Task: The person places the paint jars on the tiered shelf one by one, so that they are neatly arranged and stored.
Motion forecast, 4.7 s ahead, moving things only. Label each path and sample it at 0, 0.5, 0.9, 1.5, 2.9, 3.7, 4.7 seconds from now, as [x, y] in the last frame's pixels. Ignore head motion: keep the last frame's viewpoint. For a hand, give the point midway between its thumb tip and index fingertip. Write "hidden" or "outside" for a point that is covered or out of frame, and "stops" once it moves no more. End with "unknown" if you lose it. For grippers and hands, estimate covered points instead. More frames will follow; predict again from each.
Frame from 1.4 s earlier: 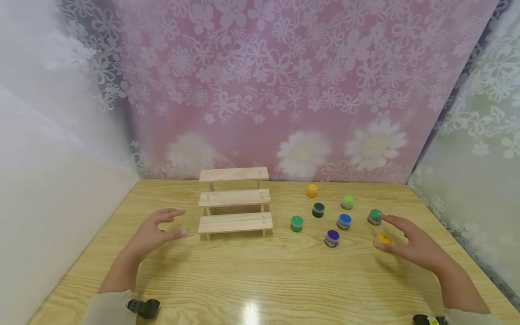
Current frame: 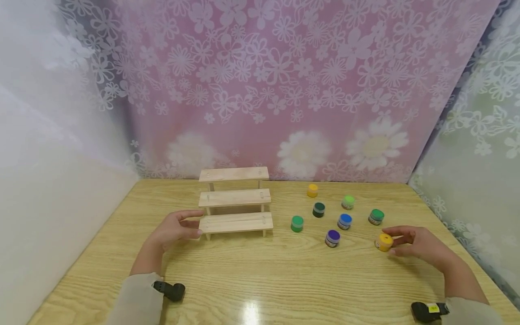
yellow paint jar: [384, 242] [383, 243] [376, 237] [361, 229] [320, 213] [294, 206] [264, 204]
right hand: [390, 240] [388, 239] [381, 233] [366, 224] [328, 211] [300, 204] [269, 201]

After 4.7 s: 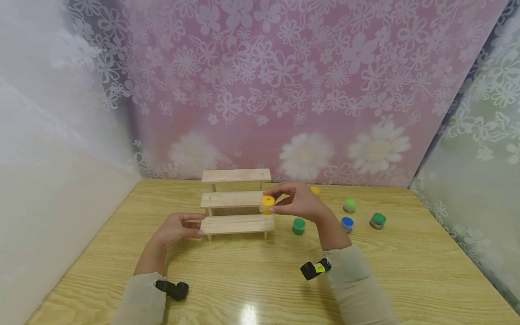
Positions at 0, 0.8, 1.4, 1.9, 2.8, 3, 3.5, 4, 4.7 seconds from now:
yellow paint jar: [267, 205] [250, 199] [237, 193] [226, 185] [217, 178] [216, 177] [217, 175] stops
right hand: [272, 202] [255, 197] [242, 190] [231, 183] [222, 175] [222, 174] [222, 170] [225, 169] [235, 173]

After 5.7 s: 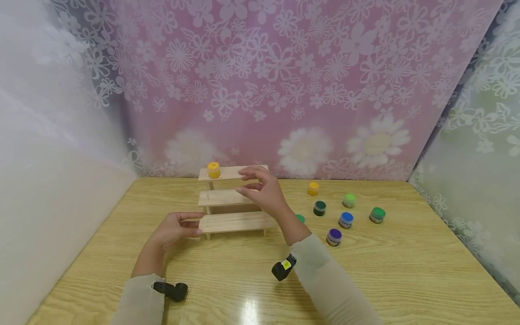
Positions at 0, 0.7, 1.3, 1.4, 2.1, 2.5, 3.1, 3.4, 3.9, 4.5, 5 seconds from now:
right hand: [244, 181] [257, 189] [273, 193] [275, 194] [291, 203] [303, 208] [323, 216] [330, 222] [338, 229] [336, 235] [332, 234]

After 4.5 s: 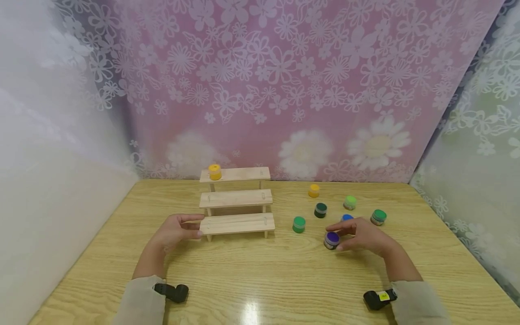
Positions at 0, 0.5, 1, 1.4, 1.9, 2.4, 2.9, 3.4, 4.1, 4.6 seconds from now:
purple paint jar: [331, 240] [328, 239] [322, 230] [317, 225] [309, 219] [299, 212] [288, 204] [278, 194] [262, 184] [251, 176]
right hand: [337, 237] [333, 236] [327, 227] [321, 222] [313, 217] [304, 210] [293, 201] [282, 192] [266, 182] [254, 173]

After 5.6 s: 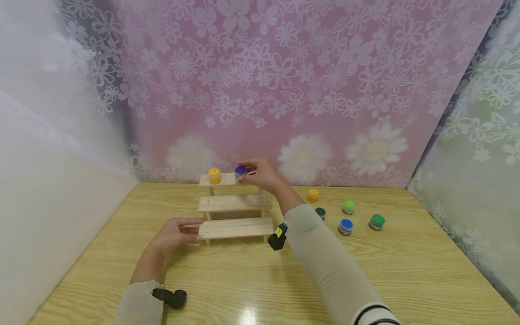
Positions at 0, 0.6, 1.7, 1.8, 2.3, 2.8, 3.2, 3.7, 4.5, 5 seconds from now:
right hand: [244, 171] [245, 170] [252, 172] [253, 173] [259, 179] [263, 186] [274, 192] [282, 199] [297, 213] [301, 221]

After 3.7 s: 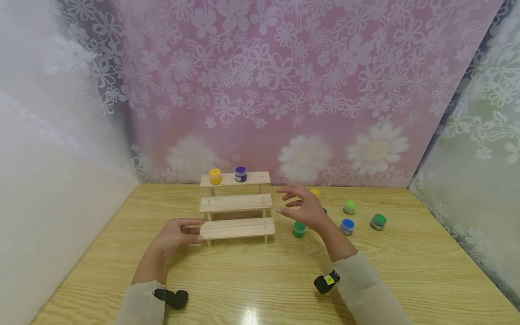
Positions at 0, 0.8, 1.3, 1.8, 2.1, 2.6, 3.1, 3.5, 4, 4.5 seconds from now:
green paint jar: [299, 229] [299, 229] [299, 229] [299, 229] [299, 229] [297, 229] [294, 220] [292, 213] [288, 204] [282, 192]
right hand: [283, 199] [298, 213] [302, 221] [304, 224] [303, 226] [301, 225] [299, 218] [297, 211] [293, 201] [286, 190]

